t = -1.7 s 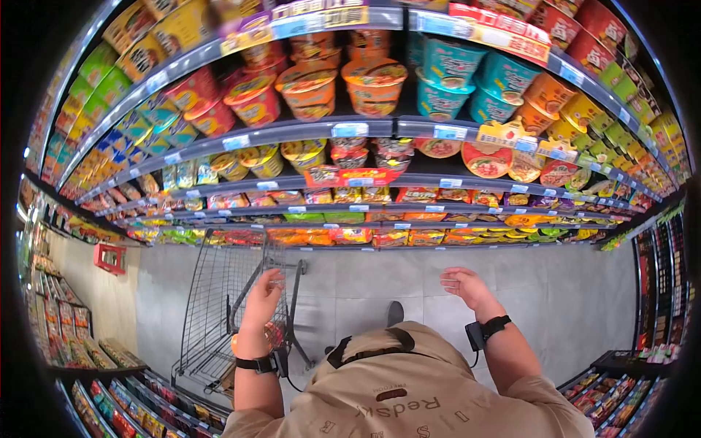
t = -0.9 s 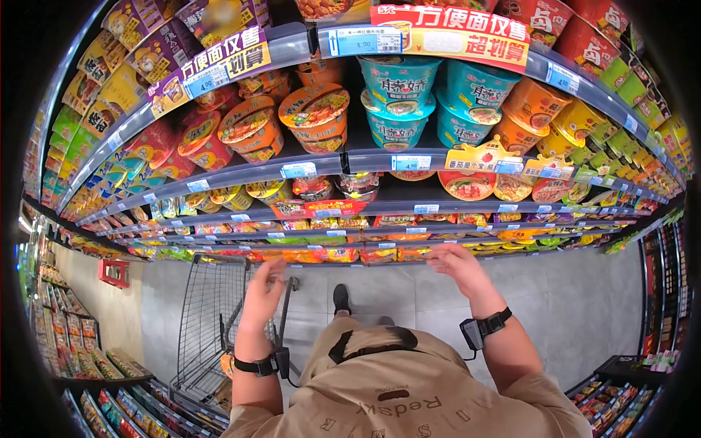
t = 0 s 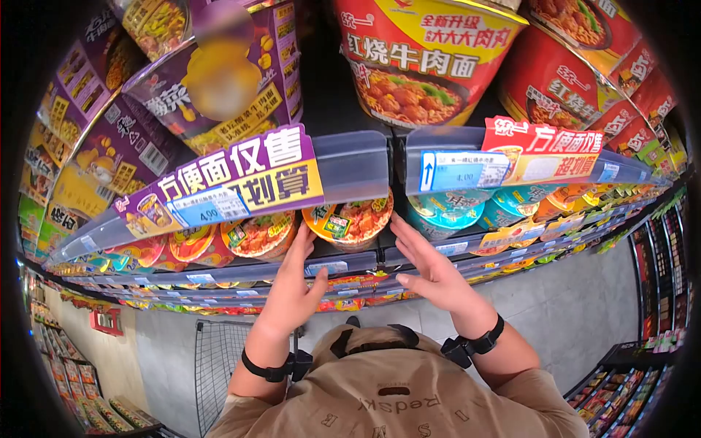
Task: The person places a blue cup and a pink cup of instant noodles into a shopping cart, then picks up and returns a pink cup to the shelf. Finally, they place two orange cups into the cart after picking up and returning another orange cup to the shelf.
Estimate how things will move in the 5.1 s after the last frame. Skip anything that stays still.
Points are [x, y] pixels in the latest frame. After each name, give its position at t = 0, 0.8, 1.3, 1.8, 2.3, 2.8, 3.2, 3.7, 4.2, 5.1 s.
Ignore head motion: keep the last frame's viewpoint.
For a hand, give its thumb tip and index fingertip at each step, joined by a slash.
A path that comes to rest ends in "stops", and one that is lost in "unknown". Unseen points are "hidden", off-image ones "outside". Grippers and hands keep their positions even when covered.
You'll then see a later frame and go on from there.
orange instant noodle cup: [348, 219] [356, 232] [388, 328] [403, 372] [354, 400] outside outside outside outside [246, 391]
left hand: [323, 271]/[303, 222] [316, 296]/[303, 246] [352, 382]/[346, 351] [375, 413]/[371, 389] outside/[325, 420] outside outside outside outside [234, 400]/[234, 397]

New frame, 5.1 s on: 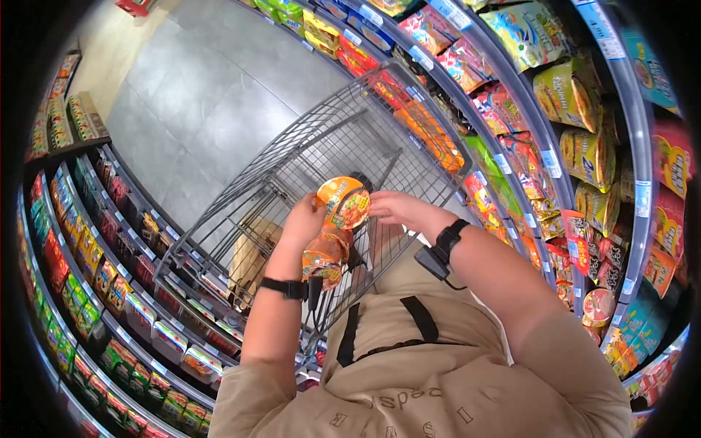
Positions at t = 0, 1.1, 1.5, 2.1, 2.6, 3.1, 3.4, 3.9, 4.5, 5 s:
orange instant noodle cup: [343, 203] [360, 212] [360, 209] [361, 211] [361, 211] [361, 211] [361, 211] [361, 211] hidden hidden
left hand: [322, 208]/[315, 196] [346, 208]/[338, 211] [305, 210]/[303, 201] [249, 335]/[246, 323] [238, 359]/[235, 350] [260, 336]/[262, 327] [282, 323]/[286, 313] [375, 312]/[387, 299] [531, 296]/[539, 284] [587, 302]/[597, 292]
right hand: [369, 206]/[366, 200] [371, 207]/[378, 212] [368, 202]/[367, 203] [368, 233]/[366, 232] [409, 273]/[402, 262] [464, 304]/[456, 295] [476, 315]/[467, 305] [517, 325]/[511, 317] [575, 337]/[573, 329] [591, 336]/[591, 328]

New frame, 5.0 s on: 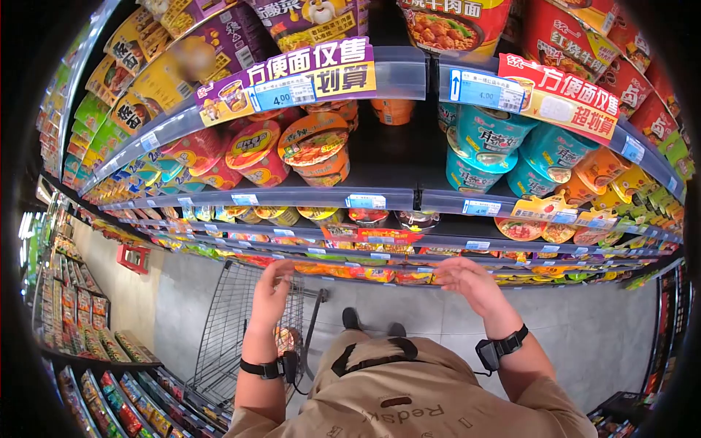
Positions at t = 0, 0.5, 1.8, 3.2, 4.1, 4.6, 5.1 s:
orange instant noodle cup: [315, 149] [315, 149] [336, 170] [253, 344] [210, 397] [212, 387] [220, 352]
left hand: [289, 277]/[291, 264] [273, 220]/[272, 191] [299, 221]/[289, 173] [243, 380]/[229, 355] [216, 427]/[200, 409] [217, 418]/[204, 400] [215, 372]/[211, 362]
right hand: [454, 270]/[443, 264] [424, 233]/[410, 221] [386, 225]/[381, 166] [293, 357]/[277, 329] [219, 410]/[217, 387] [216, 395]/[218, 377] [219, 343]/[223, 339]

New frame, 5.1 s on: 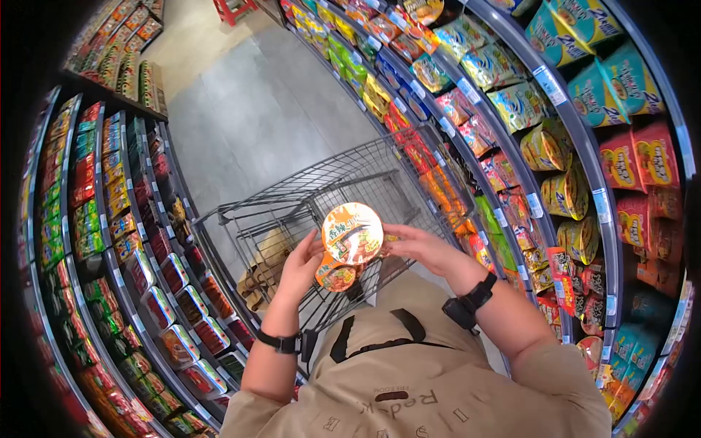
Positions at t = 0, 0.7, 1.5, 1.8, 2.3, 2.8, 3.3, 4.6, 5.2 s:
orange instant noodle cup: [352, 233] [382, 239] stops
left hand: [321, 256]/[316, 230] [369, 240]/[360, 240] [363, 236]/[356, 230] [326, 243]/[326, 230] [255, 314]/[252, 307] [275, 328]/[270, 329] [330, 332]/[330, 330] [554, 321]/[560, 313] [594, 273]/[607, 261]
right hand: [393, 244]/[382, 230] [387, 244]/[390, 248] [394, 240]/[393, 242] [403, 232]/[401, 233] [413, 263]/[411, 258] [423, 310]/[426, 310] [453, 355]/[453, 353] [569, 367]/[571, 351] [609, 347]/[614, 330]

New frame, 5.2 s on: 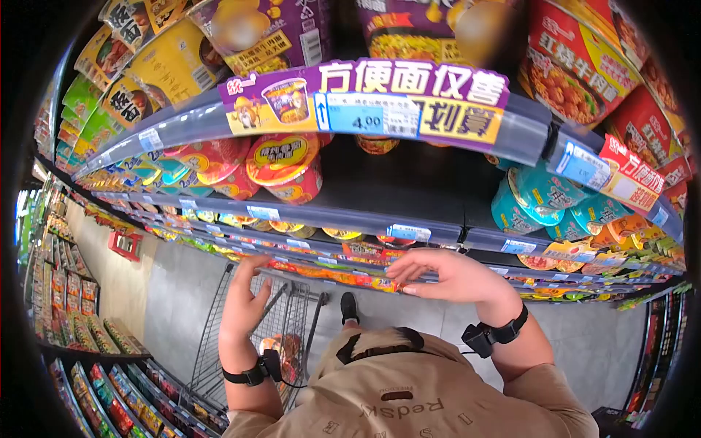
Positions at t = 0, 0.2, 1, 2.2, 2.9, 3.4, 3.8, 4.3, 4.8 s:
pink instant noodle cup: [286, 166] [286, 166] [278, 190] [361, 294] [298, 365] [220, 417] [205, 433] [204, 428] [208, 380]
left hand: [268, 281]/[267, 259] [258, 240]/[253, 208] [255, 208]/[255, 179] [325, 353]/[314, 311] [288, 406]/[268, 372] outside/[212, 420] outside/[200, 437] outside/[197, 432] [212, 405]/[202, 388]
right hand: [409, 293]/[391, 273] [386, 252]/[372, 233] [325, 207]/[323, 186] [429, 352]/[405, 330] [373, 411]/[347, 393] outside/[253, 433] outside [216, 430]/[211, 414] [215, 374]/[218, 366]

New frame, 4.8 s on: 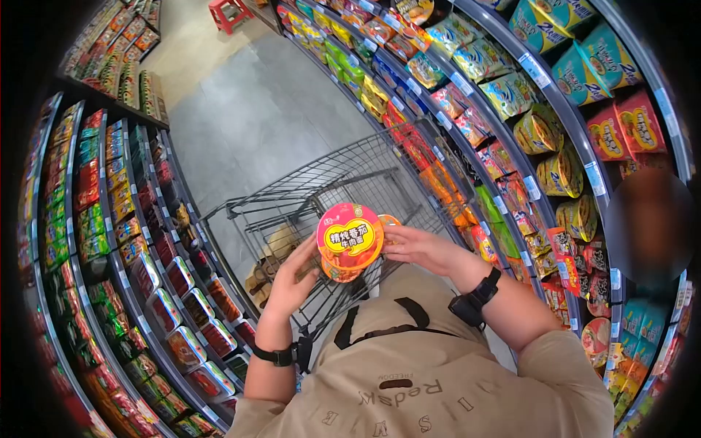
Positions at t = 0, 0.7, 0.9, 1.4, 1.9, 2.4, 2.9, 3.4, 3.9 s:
pink instant noodle cup: [349, 238] [387, 234] stops
orange instant noodle cup: [341, 270] [341, 270] [341, 270] [341, 270] [341, 260] [333, 269] [335, 300] [418, 353] [521, 349]
left hand: [316, 272]/[318, 238] [366, 243]/[364, 230] [366, 244]/[363, 231] [332, 246]/[330, 236] [326, 272]/[322, 260] [317, 280]/[315, 268] [302, 316]/[300, 284] [387, 375]/[381, 304] [504, 377]/[513, 293]
right hand: [395, 246]/[379, 227] [411, 236]/[401, 230] [409, 237]/[400, 231] [405, 228]/[400, 227] [362, 274]/[358, 272] [351, 274]/[351, 275] [378, 301]/[371, 306] [477, 362]/[459, 372] [554, 375]/[541, 371]

